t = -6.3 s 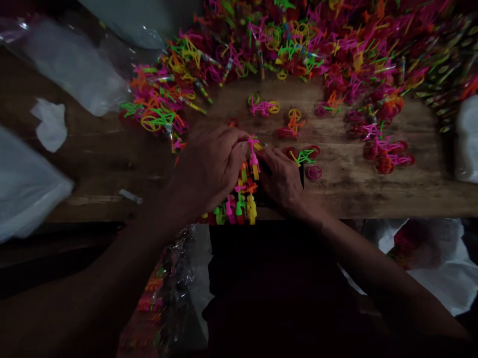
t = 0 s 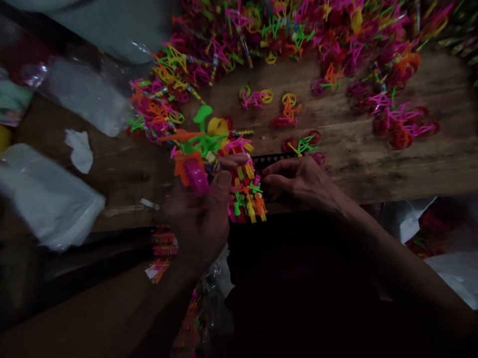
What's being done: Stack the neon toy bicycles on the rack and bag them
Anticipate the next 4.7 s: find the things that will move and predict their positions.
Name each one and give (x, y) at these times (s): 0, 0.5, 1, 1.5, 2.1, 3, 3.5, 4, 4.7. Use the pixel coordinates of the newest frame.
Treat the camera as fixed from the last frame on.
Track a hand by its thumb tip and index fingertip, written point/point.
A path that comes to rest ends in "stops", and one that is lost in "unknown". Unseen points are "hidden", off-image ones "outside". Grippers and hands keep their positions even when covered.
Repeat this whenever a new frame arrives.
green toy bicycle with pink and yellow wheels: (200, 147) (262, 105) (288, 142) (274, 143) (260, 154) hidden hidden hidden (259, 167)
left hand: (231, 166)/(242, 165) (265, 160)/(244, 125) (255, 127)/(251, 108) (244, 141)/(246, 149) (245, 132)/(248, 138) (255, 133)/(249, 138) (254, 142)/(252, 153) (252, 139)/(250, 150) (253, 132)/(248, 154)
right hand: (264, 177)/(262, 181) (260, 158)/(247, 154) (285, 164)/(293, 165) (269, 158)/(257, 153) (260, 159)/(252, 152) (276, 116)/(270, 122) (204, 86)/(211, 94) (243, 87)/(247, 96) (293, 147)/(293, 153)

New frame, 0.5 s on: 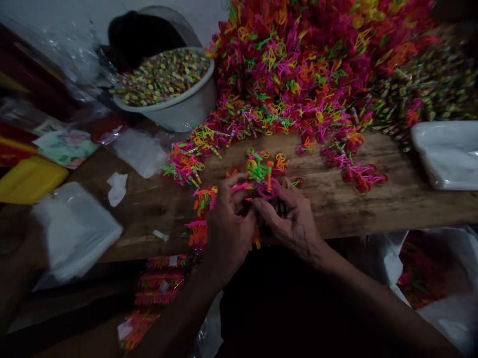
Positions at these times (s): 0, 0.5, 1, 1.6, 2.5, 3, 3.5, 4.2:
green toy bicycle with pink and yellow wheels: (259, 171) (277, 188) (269, 188) (259, 195) hidden hidden hidden (258, 205)
left hand: (261, 200)/(249, 179) (255, 179)/(254, 168) (248, 186)/(249, 191) (249, 180)/(251, 184) (256, 181)/(252, 184) (255, 187)/(253, 194) (254, 185)/(252, 192) (255, 181)/(250, 195)
right hand: (257, 198)/(250, 196) (276, 202)/(283, 204) (266, 198)/(257, 194) (260, 199)/(254, 194) (271, 170)/(267, 172) (224, 150)/(227, 154) (250, 151)/(252, 156) (281, 191)/(283, 195)

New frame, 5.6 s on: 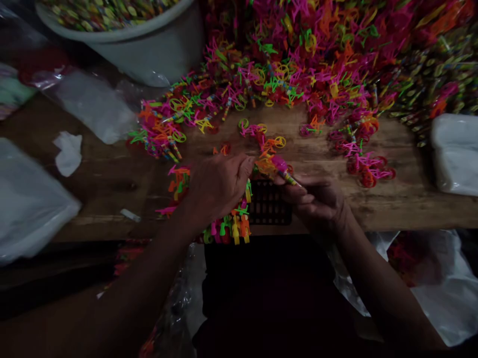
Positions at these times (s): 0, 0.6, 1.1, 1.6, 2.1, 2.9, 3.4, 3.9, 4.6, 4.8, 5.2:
yellow toy bicycle with pink and red wheels: (272, 165) (279, 169) (295, 154) (294, 149) (310, 148) (330, 154) (325, 165) (326, 157) (309, 171) (297, 183) (298, 191)
green toy bicycle with yellow and red wheels: hidden hidden hidden hidden hidden hidden hidden hidden (269, 130) (254, 129) (210, 128)
left hand: (248, 161)/(244, 170) (259, 174)/(271, 147) (276, 159)/(285, 147) (283, 139)/(291, 142) (289, 143)/(292, 144) (303, 147)/(304, 150) (306, 147)/(301, 152) (305, 143)/(301, 147) (259, 106)/(261, 102) (235, 113)/(250, 106) (192, 131)/(211, 140)
right hand: (290, 180)/(281, 183) (298, 184)/(291, 188) (311, 169)/(300, 178) (313, 158)/(314, 180) (326, 160)/(309, 175) (346, 159)/(340, 172) (338, 170)/(340, 188) (340, 165)/(329, 179) (315, 180)/(309, 181) (301, 192)/(297, 190) (300, 205)/(298, 199)

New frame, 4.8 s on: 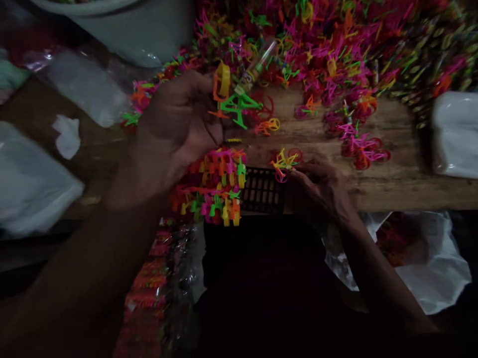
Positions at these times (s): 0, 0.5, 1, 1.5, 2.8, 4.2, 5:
yellow toy bicycle with pink and red wheels: (285, 162) (287, 170) (281, 198) (255, 203) (240, 208) stops
green toy bicycle with yellow and red wheels: (239, 103) (193, 102) (181, 152) (192, 143) (223, 152) (270, 168) (256, 167)
left hand: (218, 86)/(232, 77) (176, 106)/(194, 113) (171, 128)/(178, 122) (173, 125)/(178, 124) (227, 131)/(219, 118) (254, 171)/(256, 168) (239, 164)/(251, 151)
right hand: (291, 172)/(287, 172) (290, 185)/(289, 180) (280, 205)/(272, 191) (253, 205)/(245, 202) (272, 193)/(262, 187) (275, 182)/(272, 181) (256, 174)/(252, 174)

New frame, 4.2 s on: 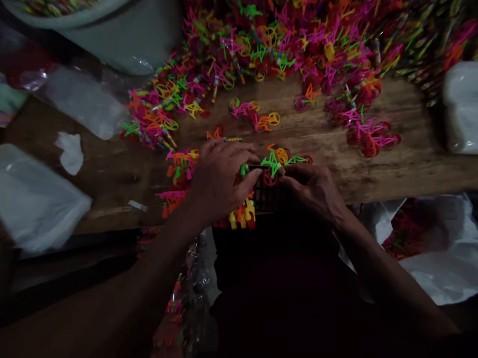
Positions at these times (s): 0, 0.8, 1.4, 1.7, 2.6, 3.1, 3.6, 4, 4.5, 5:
green toy bicycle with yellow and red wheels: (275, 164) (260, 164) (258, 168) (252, 169) hidden hidden hidden hidden hidden hidden
pink toy bicycle with lime wheel: hidden hidden hidden hidden hidden hidden (217, 71) (264, 117) (276, 147) (273, 183)
left hand: (259, 168)/(260, 165) (243, 162)/(254, 148) (249, 181)/(252, 141) (245, 174)/(256, 145) (251, 158)/(258, 153) (230, 147)/(237, 143) (230, 147)/(238, 146) (236, 140)/(234, 125) (239, 146)/(246, 135) (234, 146)/(244, 145)
right hand: (282, 178)/(278, 177) (261, 171)/(257, 172) (262, 173)/(255, 175) (259, 174)/(256, 178) (273, 162)/(266, 164) (232, 87)/(234, 98) (223, 86)/(229, 95) (275, 131)/(273, 135) (277, 165)/(280, 163) (269, 186)/(260, 185)

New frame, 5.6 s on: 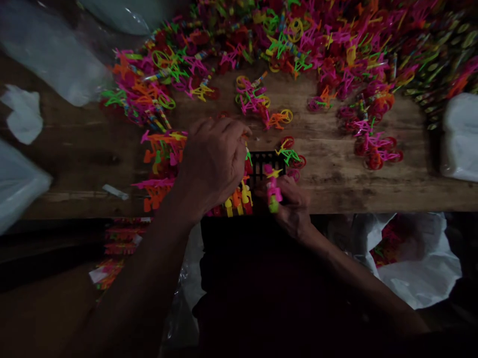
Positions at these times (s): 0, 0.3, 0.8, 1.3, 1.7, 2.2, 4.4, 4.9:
pink toy bicycle with lime wheel: (273, 189) (270, 187) (271, 187) (271, 188) (271, 188) (259, 192) (256, 199) (256, 199)
left hand: (240, 140)/(252, 138) (241, 139)/(252, 137) (241, 140)/(254, 137) (239, 140)/(249, 137) (240, 139)/(249, 137) (242, 137)/(254, 131) (166, 122)/(175, 113) (173, 114)/(171, 110)

